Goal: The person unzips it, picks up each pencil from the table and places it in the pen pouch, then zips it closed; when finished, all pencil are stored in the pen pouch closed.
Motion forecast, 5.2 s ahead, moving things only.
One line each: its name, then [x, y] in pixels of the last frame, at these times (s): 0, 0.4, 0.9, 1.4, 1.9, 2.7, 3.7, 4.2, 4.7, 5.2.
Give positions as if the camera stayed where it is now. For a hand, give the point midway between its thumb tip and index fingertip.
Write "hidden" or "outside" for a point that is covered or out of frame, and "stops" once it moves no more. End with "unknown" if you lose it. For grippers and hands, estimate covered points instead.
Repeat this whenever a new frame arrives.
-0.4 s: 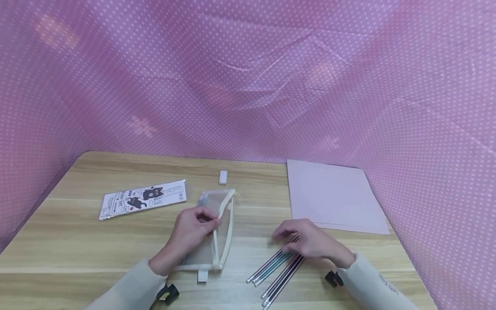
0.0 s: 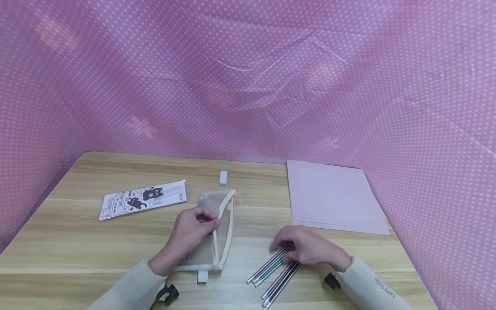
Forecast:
red striped pencil: [274, 257] [275, 258] [277, 257] [272, 231] [252, 232] [226, 231] hidden hidden hidden hidden
right hand: [274, 255] [276, 256] [275, 255] [269, 234] [246, 233] [219, 221] [208, 224] [212, 221] [244, 208] [263, 237]

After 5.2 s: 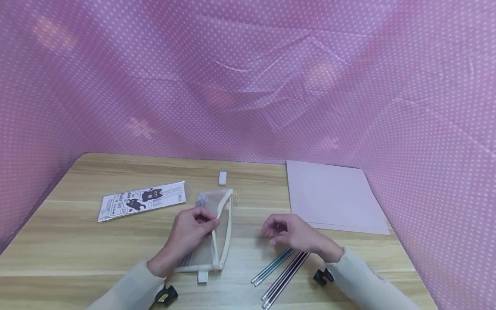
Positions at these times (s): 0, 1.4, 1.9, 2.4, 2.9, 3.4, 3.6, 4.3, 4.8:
teal striped pencil: [278, 259] [279, 257] [278, 252] [279, 241] [272, 225] [250, 238] [240, 235] [220, 233] hidden
right hand: [263, 238] [273, 259] [271, 255] [269, 244] [261, 219] [237, 230] [229, 225] [216, 215] [208, 220]

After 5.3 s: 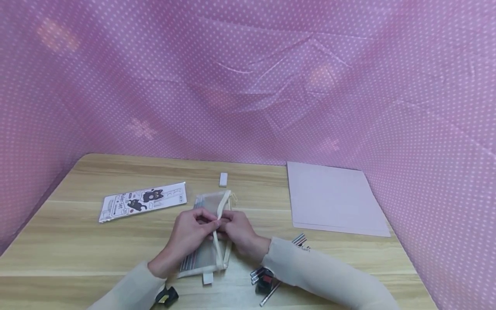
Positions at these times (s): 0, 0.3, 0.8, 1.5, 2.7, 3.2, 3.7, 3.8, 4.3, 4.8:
teal striped pencil: [276, 259] [276, 259] [276, 259] [276, 259] [275, 257] [272, 232] [254, 236] [250, 238] [227, 238] hidden
right hand: [209, 221] [219, 215] [255, 207] [262, 258] [264, 260] [257, 228] [239, 214] [234, 218] [223, 212] [217, 212]

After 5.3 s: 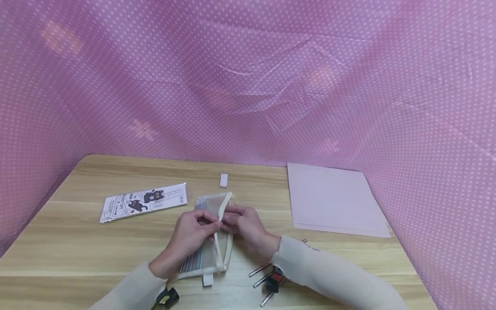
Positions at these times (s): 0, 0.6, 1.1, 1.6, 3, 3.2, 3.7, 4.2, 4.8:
red striped pencil: [265, 266] [265, 266] [265, 266] [277, 261] [252, 235] [239, 235] [225, 237] hidden hidden
red striped pencil: [270, 296] [270, 296] [270, 296] [278, 266] stops
right hand: [219, 213] [249, 219] [273, 264] [276, 261] [239, 228] [228, 221] [217, 219] [212, 221] [208, 226]

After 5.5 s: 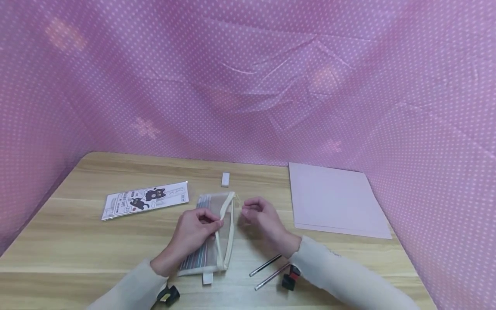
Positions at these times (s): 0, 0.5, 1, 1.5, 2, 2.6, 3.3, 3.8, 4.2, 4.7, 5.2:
black striped pencil: [277, 257] [277, 257] [280, 259] [279, 257] [277, 240] [253, 234] [229, 233] [222, 236] hidden hidden hidden
right hand: [239, 209] [262, 255] [280, 257] [280, 256] [270, 242] [244, 232] [222, 223] [217, 220] [214, 227] [219, 225] [246, 211]

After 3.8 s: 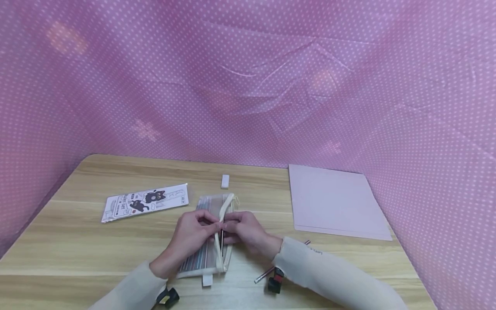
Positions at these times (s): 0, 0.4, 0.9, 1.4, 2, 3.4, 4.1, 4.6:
red striped pencil: [272, 270] [272, 270] [272, 270] [272, 270] [272, 270] [266, 229] [234, 235] [223, 243]
right hand: [217, 223] [214, 229] [219, 227] [246, 212] [279, 264] [261, 231] [224, 221] [216, 224]

